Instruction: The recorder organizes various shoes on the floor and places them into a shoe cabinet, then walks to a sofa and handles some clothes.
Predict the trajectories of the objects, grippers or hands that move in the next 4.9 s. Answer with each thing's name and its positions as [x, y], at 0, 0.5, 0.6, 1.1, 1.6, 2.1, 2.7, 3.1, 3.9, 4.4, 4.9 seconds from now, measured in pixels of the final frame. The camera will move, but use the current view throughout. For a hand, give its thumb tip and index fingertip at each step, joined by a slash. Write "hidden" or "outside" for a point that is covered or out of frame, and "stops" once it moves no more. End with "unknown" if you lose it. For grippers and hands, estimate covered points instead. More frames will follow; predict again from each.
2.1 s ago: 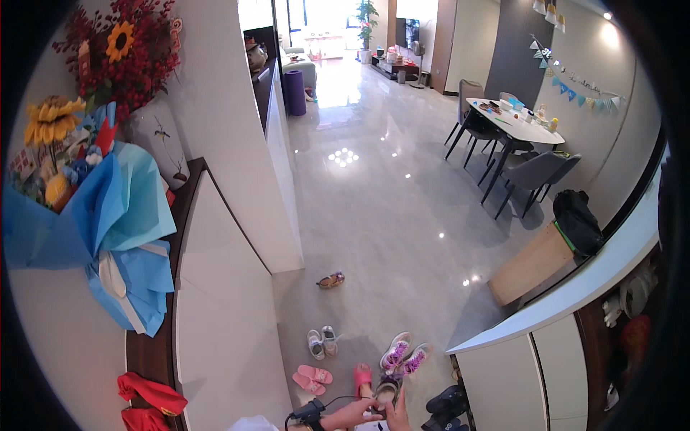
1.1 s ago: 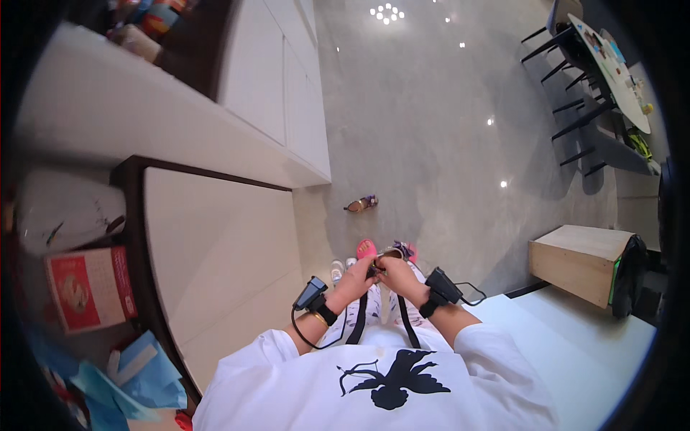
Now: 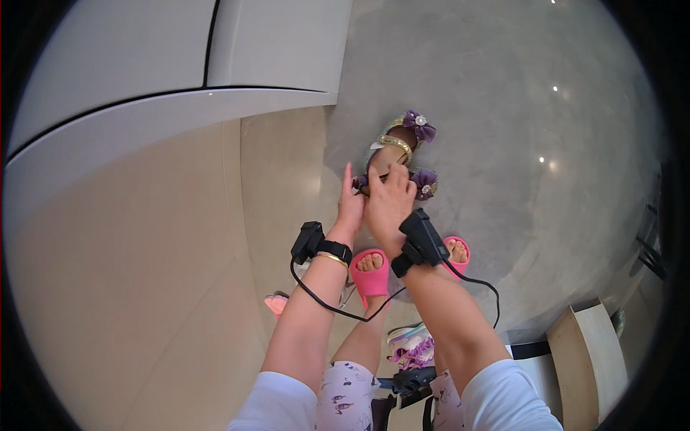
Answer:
gold sandal with purple bow: [396, 143] [400, 207] [418, 256] outside hidden hidden hidden hidden hidden hidden hidden
gold sandal with purple bow: [408, 185] [432, 236] [439, 275] [429, 403] outside hidden hidden hidden hidden hidden hidden
white shoe cabinet door: [163, 385] [163, 385] [163, 385] [163, 385] [163, 385] [163, 385] [163, 385] [163, 385] [158, 388] [184, 390] [212, 429]
left hand: [364, 193]/[350, 166] [398, 268]/[390, 236] [402, 306]/[397, 273] [411, 417]/[392, 375] unknown
right hand: [374, 191]/[375, 169] [407, 253]/[407, 232] [412, 294]/[409, 274] [426, 421]/[420, 410] outside unknown

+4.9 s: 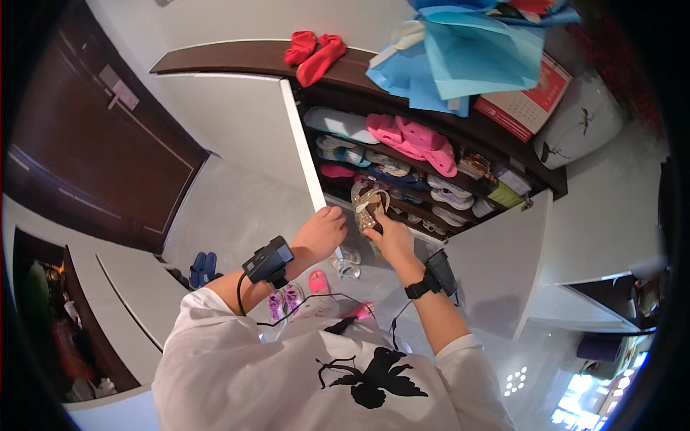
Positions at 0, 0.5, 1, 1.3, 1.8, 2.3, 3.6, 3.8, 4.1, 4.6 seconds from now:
gold sandal with purple bow: [370, 205] [326, 155] [303, 159] [331, 145] [334, 127] [327, 116] [339, 118] [339, 118] [339, 118] hidden
gold sandal with purple bow: hidden hidden hidden [356, 158] [342, 114] [340, 110] [329, 100] [329, 100] hidden hidden
white shoe cabinet door: [304, 156] [278, 171] [269, 183] [269, 183] [269, 183] [269, 183] [282, 154] [297, 146] [325, 156] [335, 159]
left hand: [339, 235]/[339, 230] [238, 215]/[230, 191] [311, 165]/[312, 170] [338, 149]/[337, 148] [345, 137]/[341, 136] [343, 129]/[341, 129] [216, 207]/[217, 206] [268, 228]/[272, 224] [355, 208]/[357, 183] [394, 196]/[382, 175]
right hand: [366, 232]/[377, 220] [352, 188]/[355, 174] [332, 186]/[328, 171] [384, 192]/[388, 172] [381, 156]/[378, 155] [358, 115]/[357, 110] [217, 198]/[221, 187] [259, 211]/[264, 202] [354, 213]/[355, 193] [481, 334]/[477, 326]

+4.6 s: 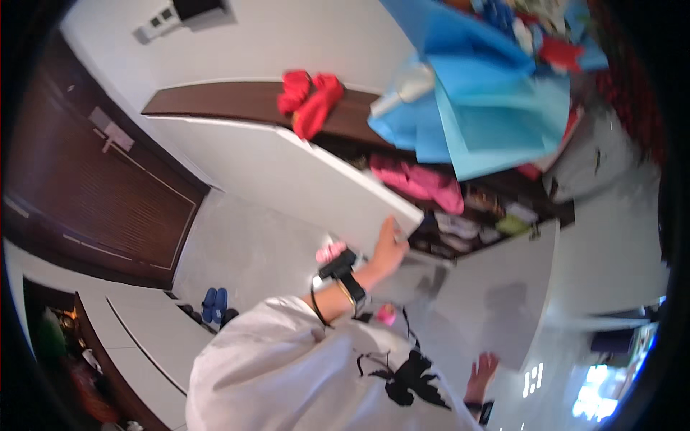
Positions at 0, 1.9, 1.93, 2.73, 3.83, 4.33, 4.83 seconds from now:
white shoe cabinet door: [501, 296] [501, 296] [501, 296] [501, 296] [491, 217] [484, 212] [463, 221]
white shoe cabinet door: [340, 199] [343, 183] [346, 179] [358, 187] stops
left hand: [403, 242]/[390, 218] [395, 186]/[394, 175] [399, 184]/[399, 175] [486, 392]/[513, 377] [453, 226]/[462, 200] [443, 224]/[450, 205] [307, 128]/[307, 105]
right hand: [493, 358]/[489, 350] [391, 189]/[399, 178] [393, 187]/[400, 177] [507, 391]/[509, 384] [452, 204]/[456, 195] [444, 209]/[447, 195] [316, 121]/[310, 103]

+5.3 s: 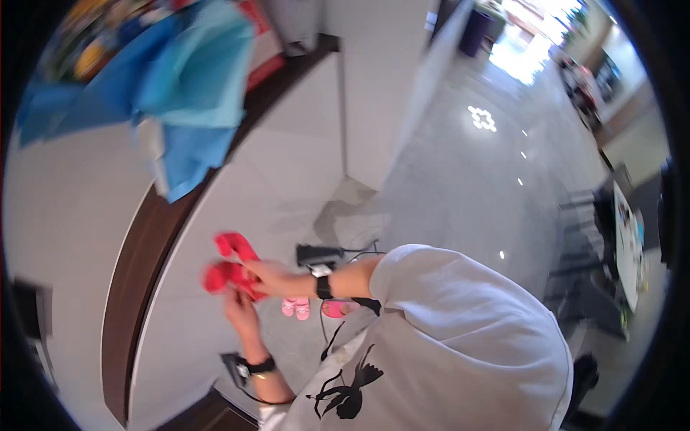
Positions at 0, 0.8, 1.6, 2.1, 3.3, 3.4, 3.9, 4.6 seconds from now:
pair of red socks: [233, 267] [516, 269] [578, 195] [588, 157] [603, 124] [603, 125] [620, 144] [628, 154]
left hand: [242, 289]/[240, 288] [527, 267]/[528, 260] [575, 178]/[574, 180] [591, 142]/[592, 147] [604, 119]/[605, 119] [604, 119]/[605, 120] [622, 139]/[622, 140] [630, 152]/[630, 153]
right hand: [253, 283]/[249, 276] [529, 270]/[529, 265] [589, 195]/[589, 194] [596, 155]/[595, 154] [606, 119]/[606, 118] [607, 119]/[606, 119] [623, 140]/[623, 141] [632, 152]/[632, 152]

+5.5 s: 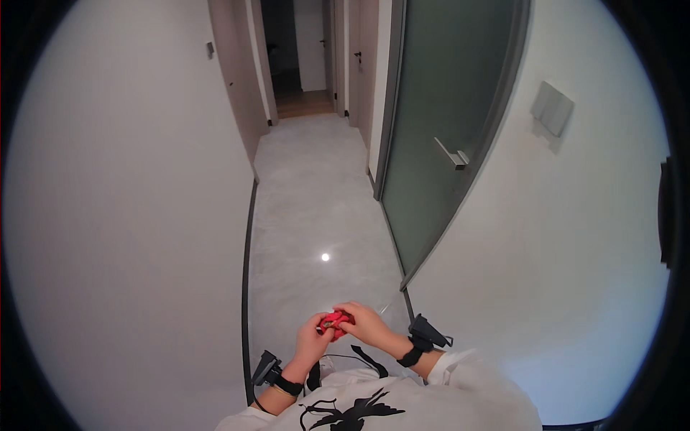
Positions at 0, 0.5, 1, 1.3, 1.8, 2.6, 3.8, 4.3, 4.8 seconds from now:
pair of red socks: [335, 322] [388, 181] [432, 152] [432, 165] [430, 174] [440, 170] [446, 164] [483, 187] [513, 183]
frosted glass door: [437, 124] [437, 124] [455, 108] [467, 102] [482, 95] [470, 90] [455, 98] [461, 95] [462, 98]
left hand: [331, 328]/[329, 317] [385, 187]/[391, 182] [432, 150]/[436, 148] [433, 161]/[439, 161] [434, 172]/[435, 171] [443, 167]/[443, 166] [447, 166]/[448, 165] [470, 179]/[478, 180] [462, 163]/[466, 165]
right hand: [343, 324]/[339, 312] [393, 191]/[394, 182] [438, 154]/[439, 150] [436, 170]/[438, 168] [435, 159]/[438, 157] [443, 152]/[453, 143] [445, 168]/[453, 159] [473, 182]/[480, 180] [462, 161]/[468, 159]

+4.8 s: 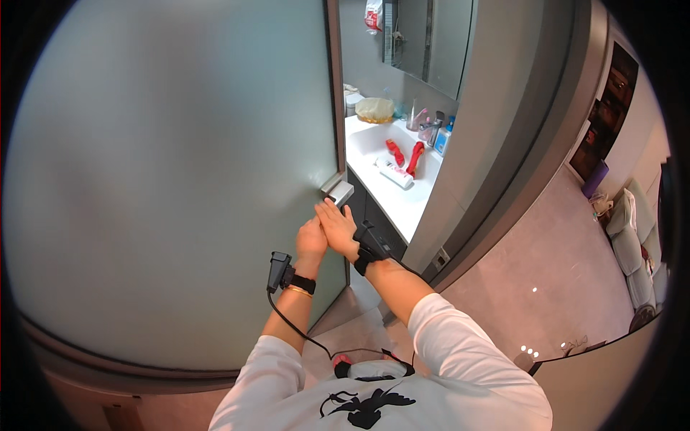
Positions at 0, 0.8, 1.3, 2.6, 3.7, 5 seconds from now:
frosted glass door: [194, 189] [208, 138] [212, 159] [222, 151] [222, 151] hidden
left hand: [325, 222]/[324, 217] [316, 240]/[316, 238] [310, 238]/[306, 228] [434, 207]/[405, 181] [406, 342]/[382, 327] [498, 285]/[493, 287]
right hand: [323, 222]/[322, 212] [331, 254]/[319, 230] [325, 257]/[315, 226] [391, 231]/[383, 198] [379, 356]/[372, 331] [493, 294]/[490, 288]

